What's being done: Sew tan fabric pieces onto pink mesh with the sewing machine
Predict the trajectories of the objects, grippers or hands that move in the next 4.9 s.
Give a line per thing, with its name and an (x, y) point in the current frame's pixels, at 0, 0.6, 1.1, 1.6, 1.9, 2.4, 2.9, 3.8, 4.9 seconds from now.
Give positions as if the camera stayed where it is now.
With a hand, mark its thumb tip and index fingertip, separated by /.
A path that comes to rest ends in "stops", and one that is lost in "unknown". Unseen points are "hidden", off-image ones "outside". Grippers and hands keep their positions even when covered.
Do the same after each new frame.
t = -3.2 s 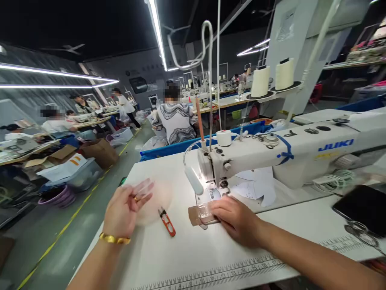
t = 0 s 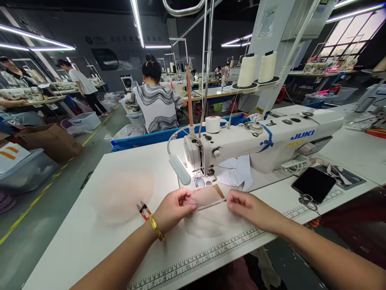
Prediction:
left hand: (199, 209)/(197, 202) (205, 200)/(197, 198) (202, 193)/(201, 202) (206, 193)/(201, 199) (208, 194)/(204, 199) (206, 192)/(204, 202) (206, 192)/(199, 197) (206, 194)/(198, 199) (204, 190)/(206, 193)
right hand: (226, 204)/(233, 210) (209, 198)/(208, 197) (203, 194)/(204, 193) (204, 194)/(208, 196) (204, 192)/(209, 195) (204, 193)/(207, 194) (205, 193)/(206, 196) (206, 195)/(207, 198) (205, 191)/(206, 192)

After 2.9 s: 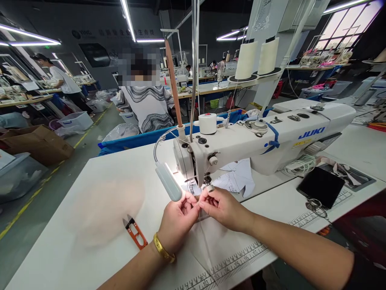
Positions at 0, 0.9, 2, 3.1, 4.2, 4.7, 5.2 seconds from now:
left hand: (203, 204)/(194, 209) (202, 206)/(194, 212) (200, 202)/(203, 204) (201, 202)/(205, 201) (200, 203)/(200, 202) (197, 200)/(201, 204) (199, 200)/(197, 203)

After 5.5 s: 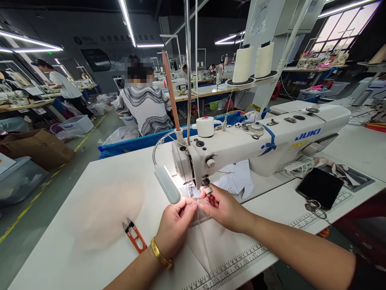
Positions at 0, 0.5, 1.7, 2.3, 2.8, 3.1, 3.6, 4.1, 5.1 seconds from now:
left hand: (197, 202)/(198, 210) (201, 205)/(198, 212) (203, 208)/(194, 213) (202, 209)/(195, 212) (202, 209)/(194, 213) (201, 210)/(195, 214) (202, 208)/(195, 210) (199, 206)/(201, 207) (200, 204)/(202, 207)
right hand: (200, 205)/(204, 204) (201, 202)/(206, 205) (203, 208)/(206, 213) (204, 210)/(205, 214) (203, 209)/(204, 213) (203, 210)/(205, 213) (203, 210)/(206, 213) (203, 208)/(207, 212) (201, 203)/(203, 206)

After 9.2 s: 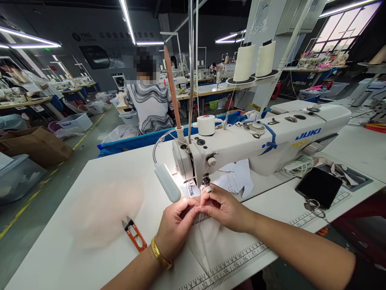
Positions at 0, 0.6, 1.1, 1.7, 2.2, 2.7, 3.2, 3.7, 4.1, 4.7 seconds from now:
sheer pale pink fabric piece: (203, 238) (203, 238) (203, 238) (200, 236) (201, 237) (201, 238) (201, 241) (219, 281) (202, 238) (200, 235)
left hand: (200, 206)/(203, 208) (201, 208)/(201, 209) (203, 208)/(199, 207) (203, 205)/(199, 216) (205, 207)/(199, 209) (204, 207)/(198, 212) (203, 206)/(199, 213) (220, 236)/(217, 252) (192, 209)/(190, 211) (194, 210)/(199, 211)
right hand: (199, 207)/(203, 210) (200, 206)/(203, 211) (201, 206)/(204, 210) (202, 201)/(209, 203) (202, 204)/(205, 207) (202, 205)/(206, 207) (200, 210)/(203, 207) (208, 233)/(215, 232) (199, 201)/(203, 207) (202, 201)/(197, 202)

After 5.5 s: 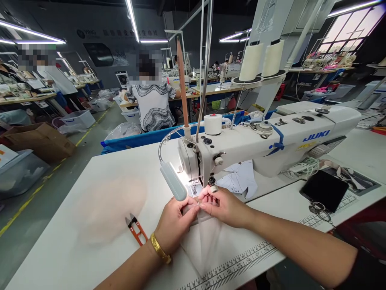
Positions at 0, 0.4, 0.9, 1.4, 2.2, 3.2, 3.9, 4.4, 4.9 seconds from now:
sheer pale pink fabric piece: (202, 238) (202, 238) (202, 238) (201, 237) (205, 240) (204, 229) (207, 225) (198, 223) (198, 213)
left hand: (198, 204)/(199, 211) (201, 205)/(197, 212) (202, 205)/(198, 209) (200, 203)/(200, 207) (198, 206)/(193, 216) (198, 208)/(199, 207) (199, 209)/(200, 202) (196, 239)/(196, 221) (195, 213)/(195, 208)
right hand: (202, 205)/(200, 203) (202, 206)/(204, 209) (202, 207)/(204, 210) (203, 205)/(200, 203) (202, 203)/(205, 209) (208, 197)/(202, 203) (208, 194)/(200, 197) (211, 231)/(196, 227) (204, 210)/(201, 214)

